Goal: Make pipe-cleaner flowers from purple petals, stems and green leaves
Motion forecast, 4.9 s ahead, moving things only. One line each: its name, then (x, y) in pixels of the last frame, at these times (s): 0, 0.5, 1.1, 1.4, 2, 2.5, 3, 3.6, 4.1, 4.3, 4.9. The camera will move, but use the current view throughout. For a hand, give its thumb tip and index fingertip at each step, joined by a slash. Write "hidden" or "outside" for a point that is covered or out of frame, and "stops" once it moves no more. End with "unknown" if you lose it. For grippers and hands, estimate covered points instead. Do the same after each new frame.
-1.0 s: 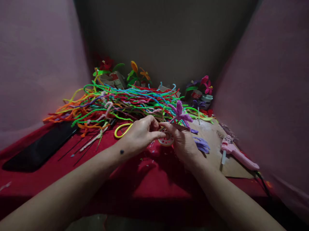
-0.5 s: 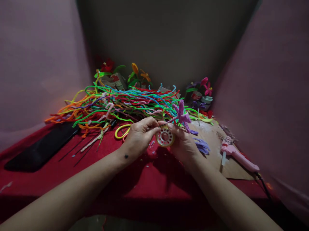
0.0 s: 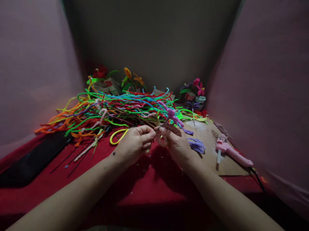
purple pipe-cleaner flower with stem: (170, 117) (168, 115) (168, 116) (168, 116) (189, 123) (205, 140) (205, 140) (204, 139) (209, 119) (191, 120) (165, 111)
small roll of clear tape: (163, 139) (162, 140) (163, 139) (163, 139) (183, 151) (199, 164) (199, 166) (194, 165) (193, 146) (179, 147) (160, 139)
bright green pipe-cleaner leaf: hidden (180, 116) (180, 116) (180, 116) (180, 116) (183, 117) (189, 99) (195, 77) (175, 104) (169, 114) (156, 110)
left hand: (158, 133)/(151, 138) (159, 133)/(154, 137) (160, 134)/(156, 138) (160, 134)/(155, 139) (172, 114)/(171, 113) (182, 117)/(179, 114) (184, 105)/(185, 104) (199, 85)/(197, 85) (180, 118)/(174, 121) (173, 126)/(167, 128) (157, 130)/(155, 129)
right hand: (161, 129)/(158, 129) (160, 127)/(157, 131) (161, 129)/(158, 126) (160, 129)/(157, 128) (182, 135)/(177, 133) (198, 150)/(192, 149) (197, 151)/(191, 149) (194, 150)/(189, 148) (195, 133)/(190, 130) (178, 134)/(175, 132) (157, 126)/(158, 125)

